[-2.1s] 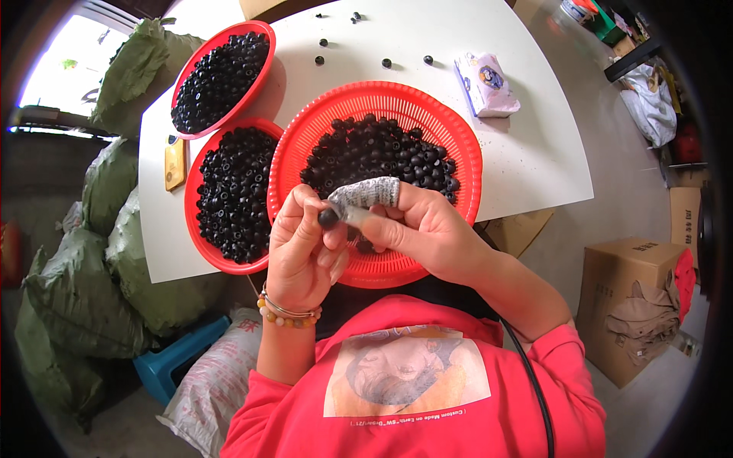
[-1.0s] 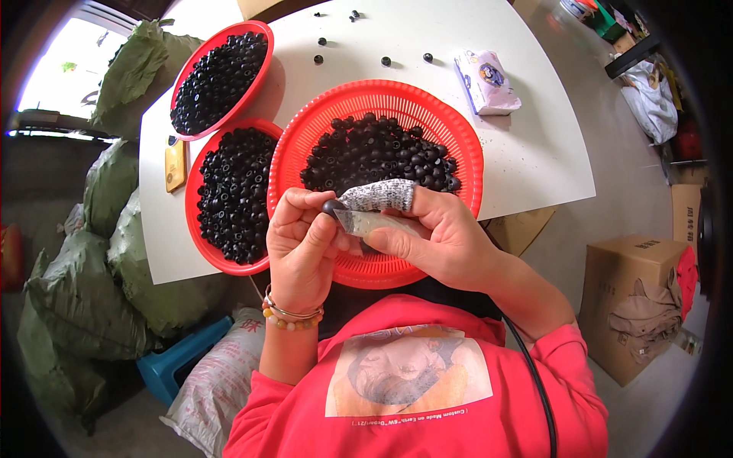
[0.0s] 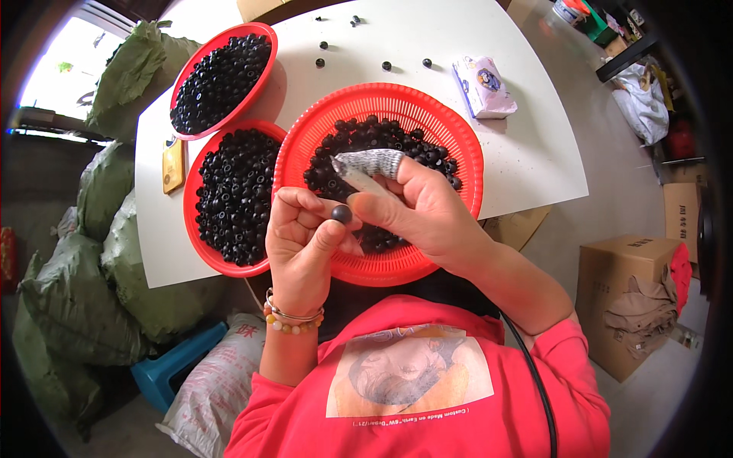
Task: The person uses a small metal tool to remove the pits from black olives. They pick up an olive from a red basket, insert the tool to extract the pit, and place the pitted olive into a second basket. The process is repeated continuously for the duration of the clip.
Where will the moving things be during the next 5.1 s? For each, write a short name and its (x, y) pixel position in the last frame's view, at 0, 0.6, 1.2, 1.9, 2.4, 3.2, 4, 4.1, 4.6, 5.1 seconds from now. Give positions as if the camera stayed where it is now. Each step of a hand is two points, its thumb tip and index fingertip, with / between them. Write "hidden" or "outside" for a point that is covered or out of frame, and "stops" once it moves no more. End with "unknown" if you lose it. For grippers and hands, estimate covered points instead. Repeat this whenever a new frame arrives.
small metal knife with pale handle: (362, 182) (391, 161) (410, 163) (413, 172) (393, 188) (375, 221) (371, 212) (368, 208) (371, 175) (372, 216)
black olive: hidden hidden hidden (371, 207) (317, 201) (336, 205) (338, 204) (336, 203) (351, 213) (336, 202)
left hand: (335, 221)/(315, 204) (202, 223)/(203, 220) (356, 232)/(355, 220) (370, 217)/(370, 199) (311, 207)/(326, 183) (331, 208)/(326, 195) (335, 206)/(327, 201) (328, 204)/(327, 198) (339, 214)/(341, 209) (328, 205)/(329, 189)
right hand: (362, 194)/(350, 177) (388, 172)/(380, 150) (409, 175)/(398, 151) (409, 182)/(399, 150) (400, 198)/(381, 167) (379, 238)/(359, 206) (374, 225)/(355, 200) (376, 218)/(355, 198) (375, 187)/(360, 173) (380, 228)/(360, 199)

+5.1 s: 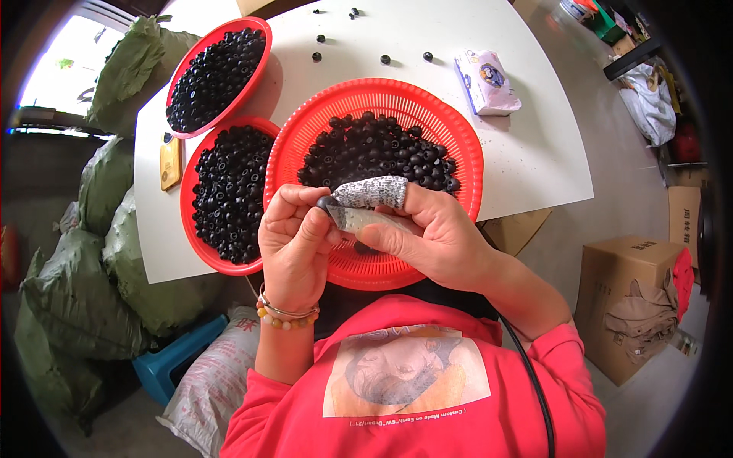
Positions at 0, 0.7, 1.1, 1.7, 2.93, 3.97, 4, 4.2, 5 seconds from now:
small metal knife with pale handle: (362, 220) (363, 221) (362, 225) (363, 218) (360, 224) (358, 186) (356, 187) (344, 189) (364, 224)
black olive: (326, 205) (329, 208) (320, 206) (330, 207) (321, 212) (331, 213) (333, 215) (338, 223) (325, 210)
left hand: (318, 208)/(319, 191) (327, 213)/(315, 208) (306, 209)/(305, 199) (325, 210)/(321, 199) (297, 200)/(312, 200) (307, 201)/(318, 204) (310, 202)/(320, 206) (315, 198)/(329, 203) (302, 195)/(318, 195)
right hand: (370, 233)/(350, 202) (368, 231)/(348, 207) (372, 235)/(347, 210) (372, 228)/(351, 205) (367, 235)/(342, 208) (367, 196)/(347, 190) (364, 197)/(343, 193) (351, 197)/(331, 196) (369, 236)/(349, 213)

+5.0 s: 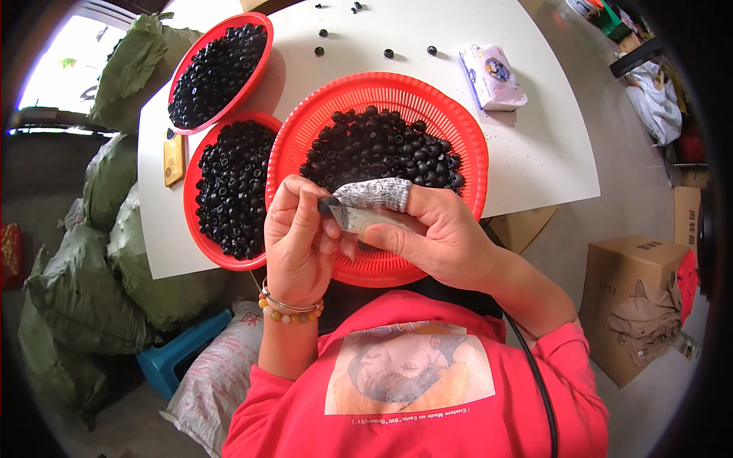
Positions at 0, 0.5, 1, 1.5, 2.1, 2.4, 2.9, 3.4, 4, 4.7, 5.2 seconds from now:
small metal knife with pale handle: (365, 221) (366, 221) (365, 226) (365, 229) (362, 222) (359, 213) (348, 179) (378, 170) (409, 160) (414, 160) (422, 159)
black olive: (326, 206) (327, 209) (326, 213) (326, 214) (329, 210) (330, 210) (340, 216) (281, 211) hidden hidden hidden
left hand: (303, 191)/(319, 191) (301, 193)/(318, 199) (301, 196)/(318, 199) (301, 198)/(314, 203) (304, 197)/(315, 200) (309, 194)/(319, 200) (319, 198)/(332, 203) (258, 203)/(275, 199) (282, 188)/(279, 184) (375, 208)/(361, 204) (386, 203)/(367, 199)
right hand: (371, 232)/(351, 209) (371, 232)/(347, 207) (371, 238)/(347, 210) (373, 239)/(350, 214) (369, 230)/(346, 207) (371, 220)/(347, 212) (353, 187)/(341, 186) (373, 184)/(366, 164) (404, 179)/(396, 144) (411, 177)/(401, 146) (418, 173)/(408, 144)

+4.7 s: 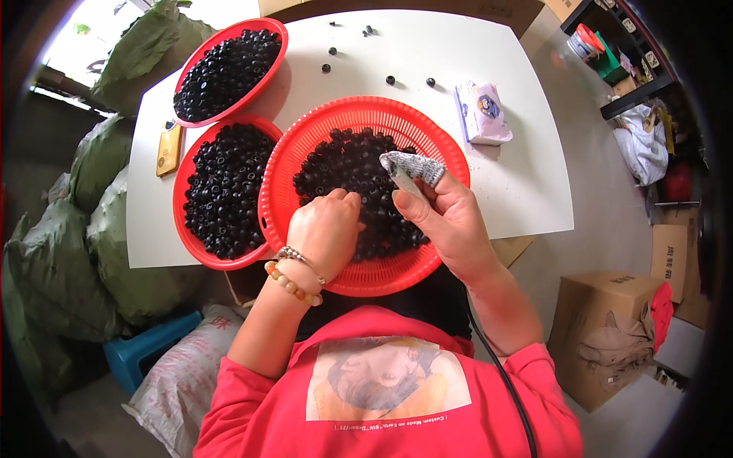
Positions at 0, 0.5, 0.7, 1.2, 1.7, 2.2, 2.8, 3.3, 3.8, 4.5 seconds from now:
small metal knife with pale handle: (404, 181) (411, 181) (410, 185) (366, 255) (350, 265) stops
black olive: hidden hidden hidden (326, 241) (320, 243) (316, 241) (314, 246) (310, 240) (314, 239) (306, 236)
left hand: (359, 224)/(347, 219) (371, 220)/(353, 214) (382, 231)/(362, 222) (318, 247)/(323, 230) (311, 250)/(315, 236) (311, 249)/(305, 234) (310, 255)/(305, 240) (296, 248)/(299, 225) (306, 244)/(302, 232) (279, 223)/(295, 225)
right hand: (400, 196)/(393, 168) (407, 194)/(400, 166) (406, 197)/(399, 170) (375, 266)/(358, 227) (359, 278)/(343, 242) (351, 271)/(335, 243) (349, 275)/(331, 247) (355, 277)/(333, 242) (354, 271)/(338, 238) (356, 277)/(337, 241)

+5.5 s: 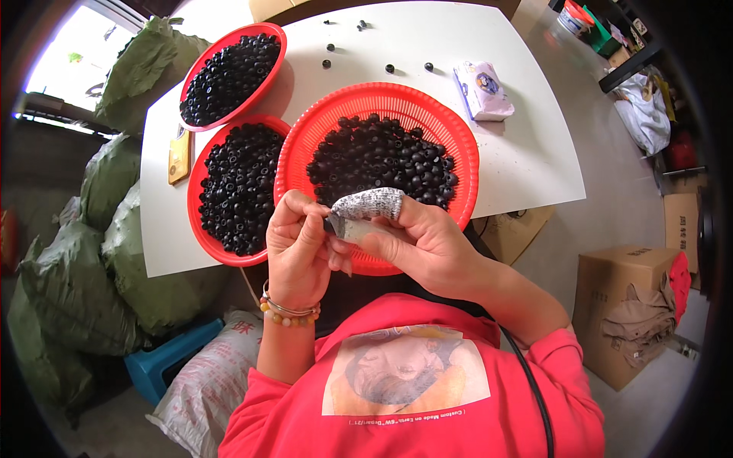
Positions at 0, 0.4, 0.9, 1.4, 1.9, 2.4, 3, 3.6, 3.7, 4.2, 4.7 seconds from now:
small metal knife with pale handle: (360, 231) (368, 198) (358, 197) (360, 230) (362, 228) (360, 214) (363, 174) (360, 221) (361, 221) (361, 212) (356, 226)
black olive: (331, 223) (328, 217) (329, 221) (326, 212) (328, 212) (331, 208) (331, 212) (326, 206) (326, 206) (320, 208) (321, 214)
left hand: (306, 210)/(318, 214) (306, 201)/(317, 208) (314, 207)/(324, 206) (307, 207)/(319, 198) (321, 216)/(316, 202) (326, 214)/(320, 197) (325, 213)/(322, 201) (321, 210)/(315, 194) (323, 211)/(317, 194) (294, 203)/(314, 200) (293, 202)/(318, 202)
right hand: (367, 242)/(345, 222) (383, 203)/(363, 194) (371, 203)/(348, 192) (370, 240)/(346, 210) (371, 238)/(350, 209) (377, 220)/(351, 206) (361, 182)/(348, 178) (367, 232)/(346, 202) (367, 232)/(348, 203) (370, 222)/(348, 198) (368, 243)/(337, 203)

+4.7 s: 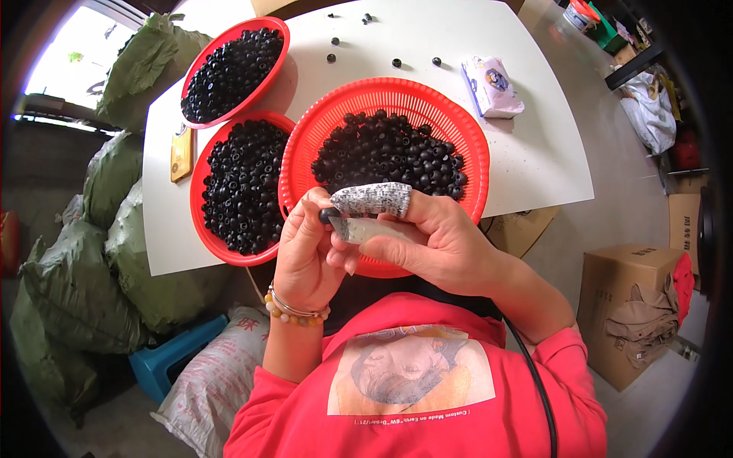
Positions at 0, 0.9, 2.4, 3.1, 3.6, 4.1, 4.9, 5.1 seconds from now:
small metal knife with pale handle: (364, 230) (370, 188) (423, 168) (424, 172) (399, 192) (391, 194) (376, 217) (379, 219)
black olive: hidden hidden hidden hidden (359, 207) (369, 215) (343, 199) (343, 200)
left hand: (299, 204)/(325, 203) (302, 195)/(331, 204) (339, 213)/(345, 214) (360, 223)/(356, 210) (350, 209)/(353, 193) (354, 217)/(354, 205) (328, 204)/(332, 188) (330, 206)/(333, 192)
right hand: (377, 248)/(344, 206) (379, 197)/(358, 178) (426, 187)/(410, 162) (422, 188)/(408, 164) (398, 207)/(377, 175) (390, 206)/(370, 186) (384, 231)/(364, 194) (386, 230)/(364, 196)

